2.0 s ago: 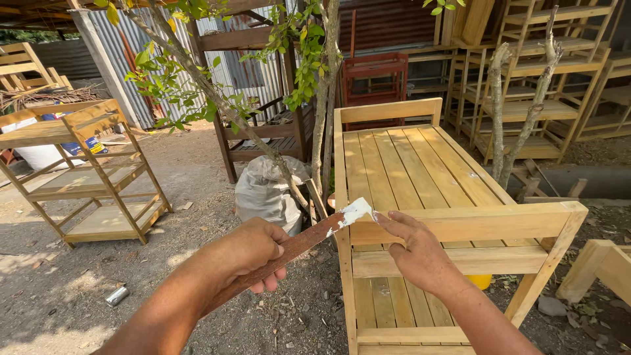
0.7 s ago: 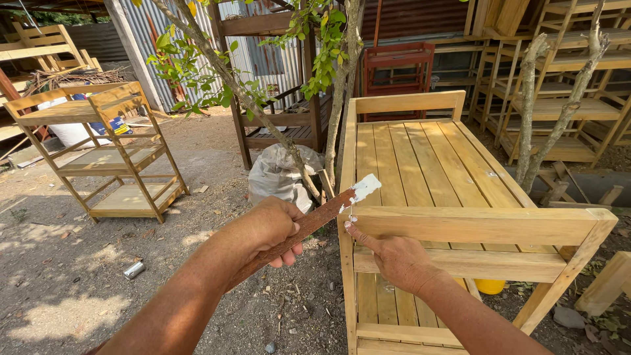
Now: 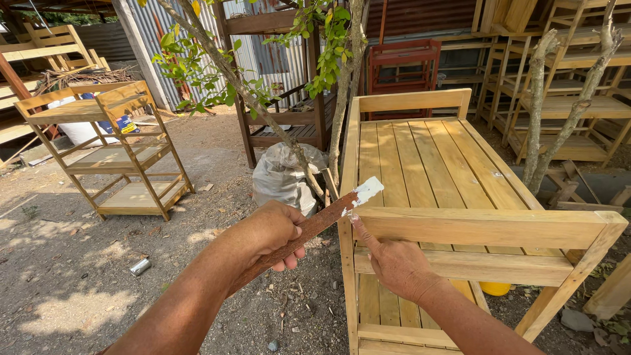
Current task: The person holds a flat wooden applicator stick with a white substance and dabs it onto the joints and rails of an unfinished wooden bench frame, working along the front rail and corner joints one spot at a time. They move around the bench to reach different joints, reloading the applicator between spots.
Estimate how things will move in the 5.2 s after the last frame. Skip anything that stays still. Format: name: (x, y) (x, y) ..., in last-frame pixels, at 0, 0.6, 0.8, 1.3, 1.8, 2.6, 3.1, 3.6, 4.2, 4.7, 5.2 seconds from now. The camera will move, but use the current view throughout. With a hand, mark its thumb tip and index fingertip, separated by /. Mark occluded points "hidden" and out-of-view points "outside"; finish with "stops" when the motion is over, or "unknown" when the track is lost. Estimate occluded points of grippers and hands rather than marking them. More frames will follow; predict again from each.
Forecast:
flat brown wooden stick with white-coated tip: (304, 232) (305, 232) (305, 232) (307, 232) (309, 235) (299, 241) (298, 245) (291, 245) stops
left hand: (298, 228)/(306, 233) (300, 227)/(307, 227) (300, 228)/(308, 228) (301, 230)/(309, 232) (303, 234)/(310, 230) (290, 239)/(299, 239) (288, 246)/(296, 241) (281, 246)/(287, 239) (282, 243)/(287, 237) (284, 243)/(293, 241) (282, 246)/(290, 243)
right hand: (373, 260)/(357, 218) (375, 262)/(356, 220) (377, 262)/(352, 224) (384, 266)/(353, 230) (386, 265)/(361, 223) (391, 227)/(377, 193) (384, 233)/(367, 201) (385, 236)/(367, 208) (381, 260)/(356, 230) (383, 263)/(358, 233) (384, 229)/(366, 203)

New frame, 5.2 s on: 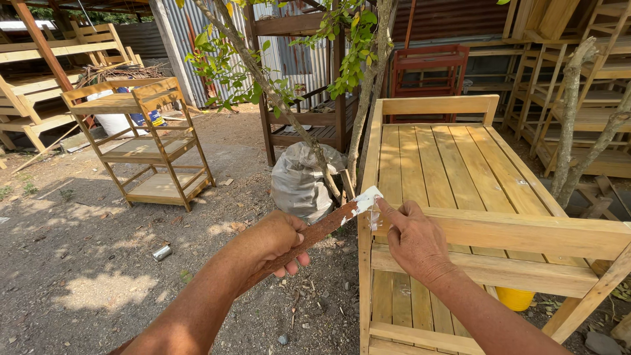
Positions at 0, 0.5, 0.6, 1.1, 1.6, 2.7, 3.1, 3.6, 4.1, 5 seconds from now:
flat brown wooden stick with white-coated tip: (308, 237) (305, 235) (306, 235) (310, 234) (311, 234) (314, 234) (321, 231) (320, 232) (331, 235) (324, 229)
left hand: (299, 237)/(306, 236) (295, 236)/(302, 234) (296, 235)/(304, 234) (301, 234)/(310, 234) (301, 233)/(309, 231) (303, 234)/(311, 231) (310, 232)/(318, 230) (309, 232)/(316, 230) (322, 235)/(330, 235) (316, 227)/(323, 227)
right hand: (395, 228)/(379, 203) (390, 258)/(371, 227) (393, 263)/(372, 231) (398, 271)/(371, 236) (396, 261)/(376, 221) (395, 261)/(370, 227) (401, 263)/(388, 222) (398, 255)/(391, 214) (416, 236)/(416, 193) (411, 251)/(394, 213)

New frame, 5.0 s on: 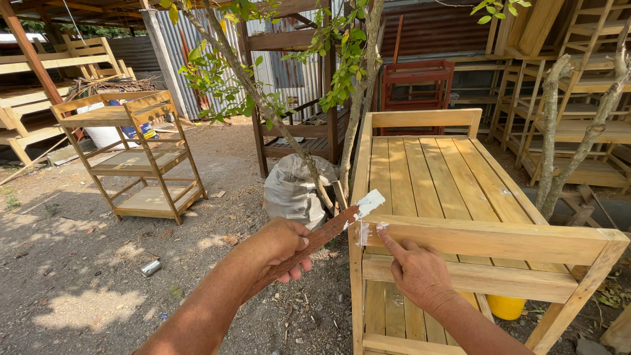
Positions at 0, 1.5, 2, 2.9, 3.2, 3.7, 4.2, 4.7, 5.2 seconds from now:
flat brown wooden stick with white-coated tip: (312, 242) (315, 239) (313, 239) (320, 240) (323, 237) (320, 237) (324, 241) (341, 240) (345, 234)
left hand: (304, 240)/(311, 240) (304, 240)/(312, 239) (303, 239)/(311, 237) (309, 239)/(316, 239) (311, 237)/(319, 237) (310, 237)/(318, 237) (313, 241)/(322, 242) (332, 238)/(340, 241) (334, 233)/(343, 234)
right hand: (397, 262)/(379, 225) (389, 266)/(384, 221) (387, 260)/(374, 228) (382, 250)/(369, 214) (380, 256)/(360, 223) (389, 260)/(358, 230) (409, 248)/(400, 221) (427, 242)/(420, 209) (428, 249)/(425, 221)

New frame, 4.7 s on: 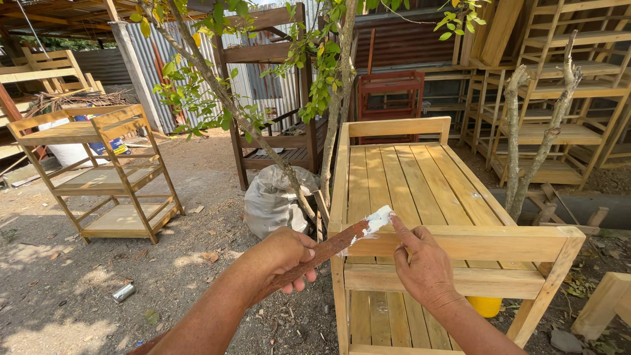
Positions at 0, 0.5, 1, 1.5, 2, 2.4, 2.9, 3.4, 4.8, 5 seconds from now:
flat brown wooden stick with white-coated tip: (318, 253) (322, 248) (314, 247) (321, 243) (322, 241) (327, 245) (332, 244) (315, 252) (311, 260) (312, 259)
left hand: (309, 252)/(317, 254) (311, 247)/(320, 247) (304, 246)/(312, 245) (308, 245)/(315, 241) (310, 243)/(318, 240) (316, 247)/(324, 245) (321, 246)/(328, 245) (305, 253)/(315, 252) (302, 260)/(308, 258) (301, 260)/(306, 257)
right hand: (401, 251)/(393, 219) (403, 257)/(399, 229) (407, 256)/(413, 226) (392, 258)/(388, 229) (417, 252)/(410, 231) (406, 253)/(402, 230) (413, 250)/(408, 228) (376, 297)/(363, 267) (392, 246)/(377, 229) (387, 244)/(376, 222)

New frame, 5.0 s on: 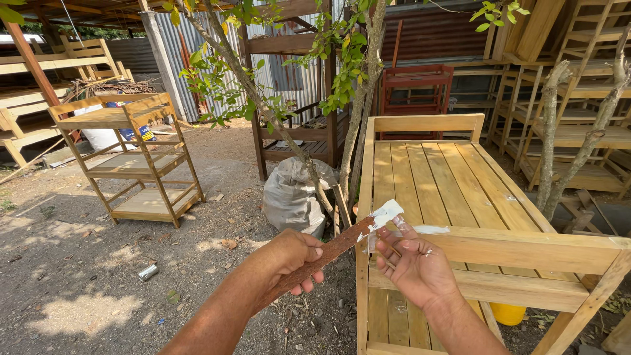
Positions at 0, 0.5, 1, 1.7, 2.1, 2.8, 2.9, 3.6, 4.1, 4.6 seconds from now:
left hand: (315, 253)/(321, 250) (313, 252)/(320, 252) (311, 253)/(319, 253) (314, 246)/(322, 245) (308, 244)/(316, 244) (316, 240)/(324, 240) (318, 242)/(325, 242) stops
right hand: (404, 243)/(394, 220) (393, 246)/(402, 216) (401, 260)/(400, 220) (380, 288)/(376, 260) (381, 290)/(375, 259) (393, 284)/(381, 259) (391, 284)/(382, 258) (386, 297)/(377, 264) (397, 292)/(389, 261) (395, 294)/(388, 264)

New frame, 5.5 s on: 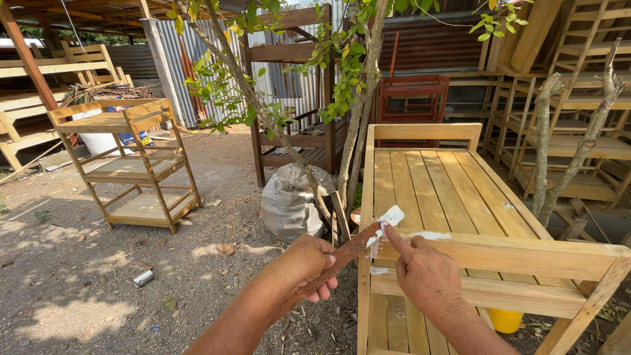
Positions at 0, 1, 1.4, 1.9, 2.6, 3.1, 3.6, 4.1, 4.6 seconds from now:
flat brown wooden stick with white-coated tip: (337, 258) (341, 254) (346, 255) (353, 258) (355, 261) (357, 262) (353, 263) (364, 261) (362, 260)
left hand: (329, 257)/(337, 259) (332, 254)/(337, 256) (338, 254)/(344, 258) (346, 257)/(352, 260) (346, 260)/(354, 263) (347, 260)/(355, 263) (345, 261)/(352, 267) (355, 260)/(361, 268) (354, 259)/(361, 266)
right hand: (403, 257)/(386, 221) (421, 298)/(424, 272) (423, 300)/(427, 271) (431, 300)/(439, 270) (399, 295)/(407, 264) (423, 296)/(423, 272) (390, 301)/(383, 270) (447, 302)/(439, 273) (430, 308)/(428, 272)

